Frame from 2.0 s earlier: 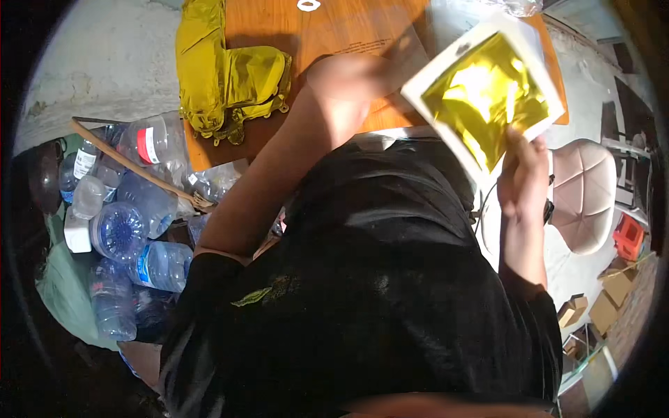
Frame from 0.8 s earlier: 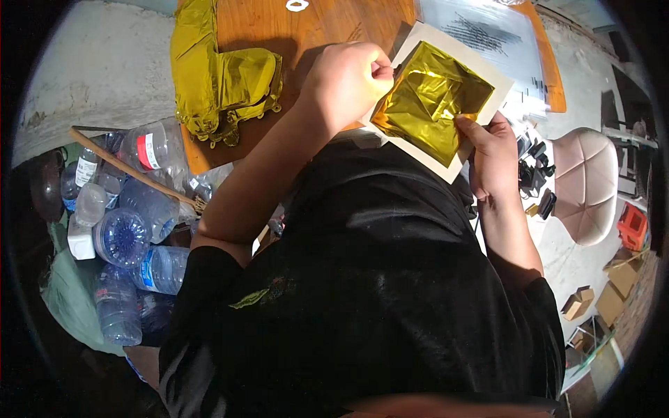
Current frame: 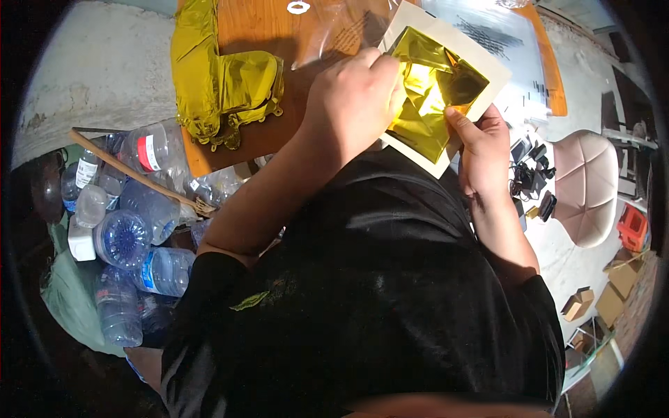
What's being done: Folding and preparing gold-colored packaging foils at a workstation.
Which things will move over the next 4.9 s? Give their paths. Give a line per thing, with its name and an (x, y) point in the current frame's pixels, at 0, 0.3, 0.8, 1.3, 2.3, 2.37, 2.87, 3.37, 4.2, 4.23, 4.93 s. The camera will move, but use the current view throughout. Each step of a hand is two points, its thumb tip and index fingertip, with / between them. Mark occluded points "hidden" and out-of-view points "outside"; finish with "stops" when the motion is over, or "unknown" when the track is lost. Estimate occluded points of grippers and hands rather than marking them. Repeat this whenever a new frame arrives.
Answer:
folded gold foil on backing card: (437, 89) (431, 86) (418, 70) (389, 65) (361, 74) (360, 73) (365, 71) (370, 67) (369, 73) (369, 72) (362, 61)
clear plastic bag: (350, 37) (345, 42) (328, 35) (332, 32) (337, 57) (336, 57) (351, 62) (353, 58) (343, 58) (342, 58) (360, 59)
left hand: (395, 80)/(390, 78) (375, 90)/(372, 82) (294, 114)/(275, 93) (343, 87)/(348, 52) (341, 118)/(338, 65) (341, 119)/(339, 65) (352, 115)/(360, 76) (355, 111)/(307, 67) (355, 105)/(356, 87) (354, 105)/(356, 89) (363, 124)/(367, 104)
right hand: (449, 110)/(452, 95) (446, 111)/(452, 97) (449, 102)/(456, 81) (420, 92)/(425, 71) (420, 109)/(406, 78) (416, 113)/(406, 80) (397, 108)/(405, 80) (395, 112)/(405, 81) (390, 119)/(394, 89) (390, 119)/(394, 90) (393, 110)/(393, 97)

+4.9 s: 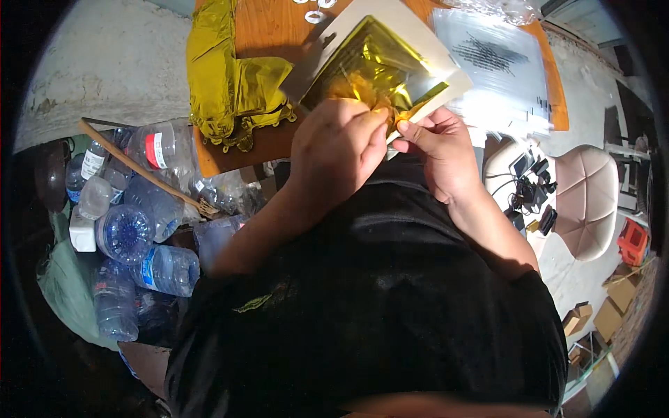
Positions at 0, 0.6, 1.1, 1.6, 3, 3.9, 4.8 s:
folded gold foil on backing card: (376, 73) (386, 68) (380, 78) (385, 91) (400, 106) (413, 93) (406, 97)
clear plastic bag: (374, 71) (386, 64) (374, 70) (379, 89) (400, 106) (413, 95) (407, 99)
left hand: (374, 134)/(379, 114) (362, 124)/(315, 80) (313, 77)/(322, 59) (304, 54)/(320, 48) (346, 64)/(355, 78) (347, 83)/(354, 89) (338, 74)/(342, 77)
right hand: (403, 121)/(403, 109) (410, 116)/(415, 102) (412, 129)/(420, 125) (423, 139)/(424, 130) (454, 129)/(452, 127) (469, 120)/(465, 116) (461, 125)/(459, 123)

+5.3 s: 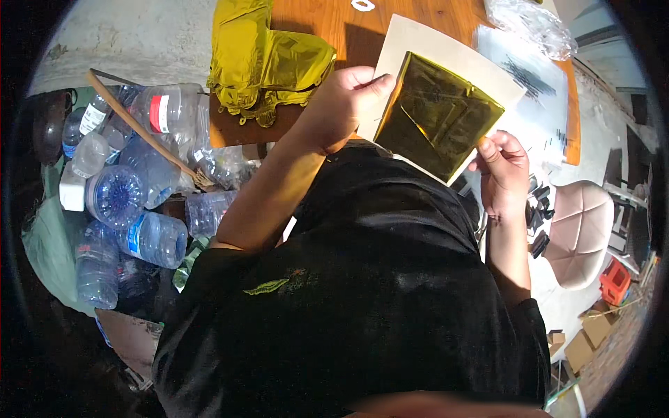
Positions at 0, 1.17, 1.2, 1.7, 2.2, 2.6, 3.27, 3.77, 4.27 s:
folded gold foil on backing card: (439, 107) (419, 76) (419, 75) (408, 64) (406, 62) (405, 61) (407, 61) (408, 62) (429, 94)
clear plastic bag: (439, 109) (423, 79) (423, 78) (412, 69) (410, 67) (410, 66) (410, 66) (410, 66) (435, 95)
clear plastic straw: hidden hidden hidden hidden (514, 100) (481, 90) (463, 57) (463, 51) (460, 32)
left hand: (390, 80)/(393, 90) (386, 65)/(376, 23) (388, 64)/(381, 22) (429, 108)/(430, 82) (420, 104)/(427, 88) (416, 98)/(424, 85) (419, 105)/(427, 92) (431, 115)/(434, 96) (462, 67)/(462, 30)
right hand: (485, 140)/(486, 134) (555, 67)/(553, 59) (553, 57)/(551, 49) (525, 27)/(524, 25) (528, 108)/(529, 105) (497, 109)/(498, 100) (479, 65)/(485, 57) (464, 60)/(477, 41) (508, 78)/(521, 40)

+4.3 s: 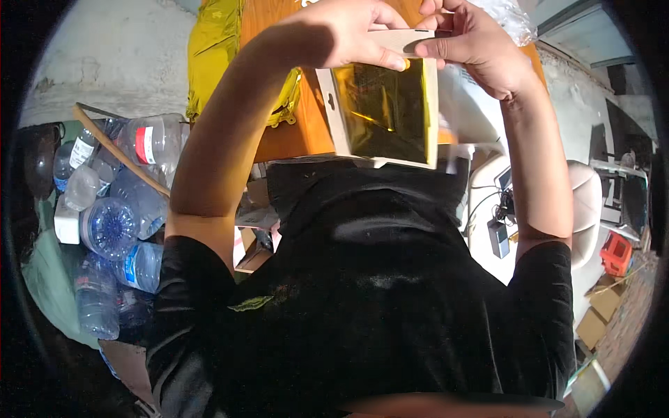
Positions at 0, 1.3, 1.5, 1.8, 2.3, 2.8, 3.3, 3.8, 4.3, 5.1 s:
folded gold foil on backing card: (382, 102) (401, 145) (401, 144) (379, 143) (429, 129) (417, 127) (410, 136) (406, 150) (384, 151) (385, 155)
clear plastic bag: (387, 102) (401, 143) (400, 142) (379, 136) (429, 126) (416, 125) (410, 134) (405, 146) (384, 144) (385, 155)
clear plastic straw: (402, 38) hidden hidden hidden (366, 118) (348, 129) (345, 143) (340, 157) (319, 169) (322, 164)
thin adhesive liner strip: hidden (414, 95) (414, 94) (339, 48) (207, 209) hidden hidden hidden hidden hidden
left hand: (410, 70)/(410, 35) (402, 84)/(410, 75) (400, 78)/(406, 73) (323, 43)/(319, 33) (218, 202)/(216, 202) (255, 232)/(254, 224) (208, 202)/(205, 194) (193, 214)/(197, 195) (316, 101)/(336, 93) (318, 101)/(343, 93)
right hand: (451, 72)/(457, 33) (428, 113)/(415, 82) (426, 111)/(412, 81) (427, 122)/(417, 101) (500, 113)/(495, 88) (496, 99)/(486, 71) (496, 106)/(485, 74) (490, 119)/(477, 87) (452, 99)/(430, 82) (445, 109)/(433, 95)

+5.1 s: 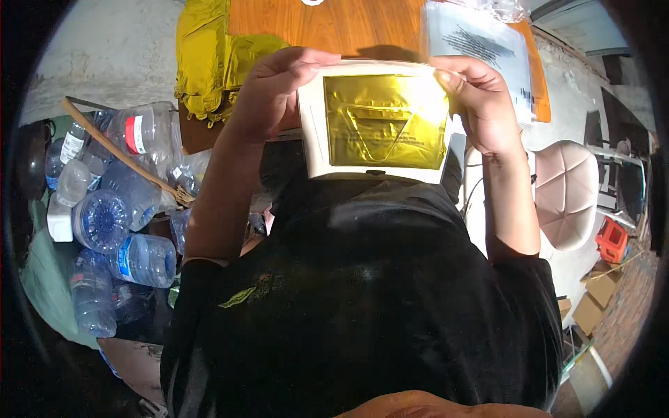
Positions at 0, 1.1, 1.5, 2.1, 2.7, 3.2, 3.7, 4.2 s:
folded gold foil on backing card: (380, 121) (420, 131) (468, 147) (551, 103) hidden hidden hidden hidden
clear plastic bag: (380, 121) (420, 131) (468, 147) (551, 103) hidden hidden hidden hidden
left hand: (311, 67)/(336, 59) (389, 87)/(395, 53) (427, 105)/(434, 84) (344, 50)/(349, 43) outside outside outside outside
right hand: (441, 75)/(428, 62) (465, 118)/(465, 108) (512, 143)/(514, 139) (562, 123)/(558, 120) (574, 136)/(575, 133) outside outside outside

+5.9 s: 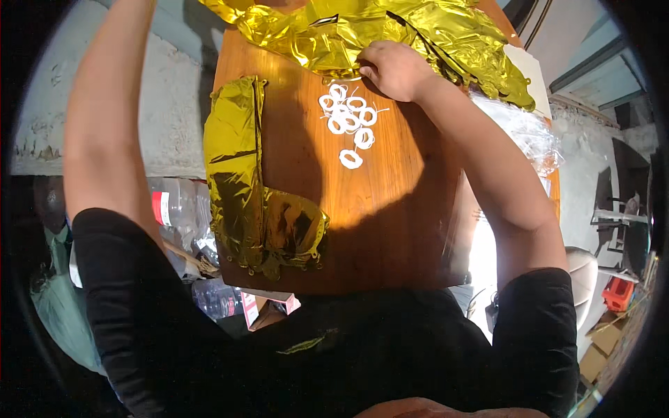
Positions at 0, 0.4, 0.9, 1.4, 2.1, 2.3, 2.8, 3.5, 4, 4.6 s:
gold foil letter A balloon: (293, 26) (261, 28) (123, 68) (353, 142) (379, 157) (359, 169) (366, 175) stops
right hand: (365, 67)/(365, 58) (363, 64)/(372, 52) outside (434, 121)/(438, 120) (455, 161)/(469, 135) (438, 178)/(447, 149) (362, 227)/(365, 198) (288, 230)/(279, 216) (252, 190)/(266, 184) (263, 197)/(255, 185)

